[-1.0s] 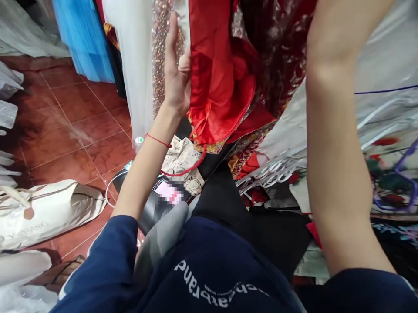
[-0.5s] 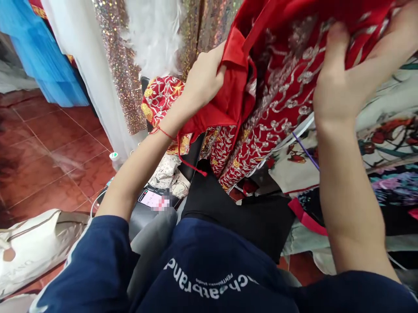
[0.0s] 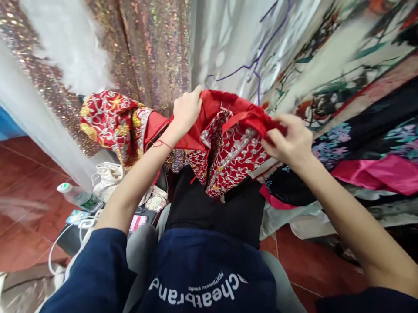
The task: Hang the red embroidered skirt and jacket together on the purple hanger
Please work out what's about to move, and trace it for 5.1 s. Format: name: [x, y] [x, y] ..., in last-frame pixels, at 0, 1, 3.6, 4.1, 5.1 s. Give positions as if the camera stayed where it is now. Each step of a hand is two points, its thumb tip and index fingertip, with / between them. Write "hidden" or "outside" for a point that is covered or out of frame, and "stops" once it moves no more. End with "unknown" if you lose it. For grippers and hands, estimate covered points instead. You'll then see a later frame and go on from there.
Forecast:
red embroidered skirt: [225, 143] [238, 161] [225, 150] [233, 150] [236, 139]
purple wire hanger: [256, 63] [252, 70] [271, 61] [280, 62] [273, 55]
left hand: [197, 100]/[200, 96] [227, 105]/[224, 109] [179, 84]/[177, 92] [203, 97]/[200, 97] [206, 88]/[208, 102]
right hand: [261, 136]/[266, 136] [302, 155]/[296, 157] [278, 103]/[277, 104] [268, 128]/[274, 122] [223, 89]/[219, 91]

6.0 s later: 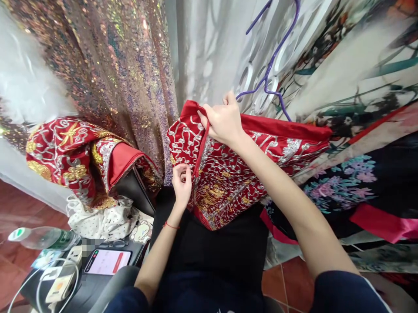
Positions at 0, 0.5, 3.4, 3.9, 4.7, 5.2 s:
red embroidered skirt: [229, 170] [231, 168] [242, 171] [243, 166] [241, 168] [227, 181]
left hand: [188, 168]/[186, 167] [198, 163]/[197, 164] [189, 161]/[186, 162] [193, 159]/[193, 157] [203, 132]/[205, 136] [194, 139]/[196, 149]

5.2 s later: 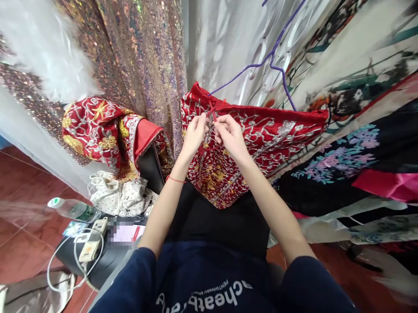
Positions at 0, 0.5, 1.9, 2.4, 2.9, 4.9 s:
left hand: [208, 114]/[210, 125] [204, 126]/[201, 134] [199, 120]/[201, 120] [206, 113]/[203, 117] [202, 96]/[195, 101] [197, 86]/[193, 97]
right hand: [213, 124]/[215, 128] [209, 96]/[208, 111] [207, 123]/[201, 147] [205, 115]/[206, 116] [224, 119]/[229, 119] unknown

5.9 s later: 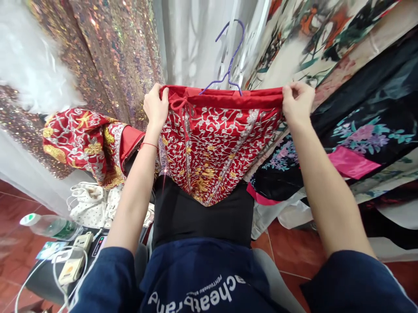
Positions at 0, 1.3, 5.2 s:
red and gold embroidered jacket: [88, 143] [54, 158] [158, 111]
left hand: [170, 85]/[167, 92] [107, 166]/[115, 156] [178, 76]/[170, 87]
right hand: [286, 89]/[276, 92] [80, 173]/[57, 158] unknown

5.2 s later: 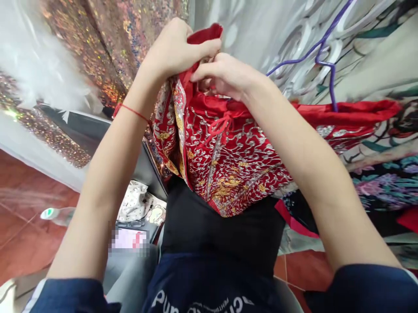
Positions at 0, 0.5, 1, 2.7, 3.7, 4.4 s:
red and gold embroidered jacket: [180, 109] [191, 92] [200, 139] [294, 93] [267, 141] [256, 128]
left hand: [217, 48]/[200, 67] [205, 64]/[179, 48] [242, 92]/[231, 86] [188, 83]/[185, 86] unknown

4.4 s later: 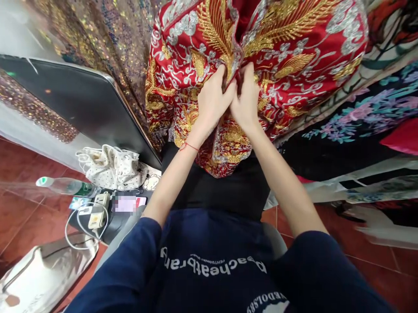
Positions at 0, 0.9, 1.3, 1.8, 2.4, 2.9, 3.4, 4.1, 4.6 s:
red and gold embroidered jacket: [238, 65] [238, 53] [231, 75] [228, 79] [221, 75] [231, 78] [230, 68] [232, 86] [227, 89]
left hand: [233, 81]/[227, 81] [223, 91]/[212, 101] [208, 119]/[203, 126] [211, 125]/[206, 128] [208, 140]/[201, 143] [200, 128]/[198, 128] unknown
right hand: [226, 85]/[228, 72] [240, 49]/[234, 57] [230, 84]/[229, 88] [219, 87]/[219, 95] [277, 68]/[286, 62] outside/[348, 11] [270, 31]/outside [228, 135]/[230, 131] [220, 149]/[219, 152]

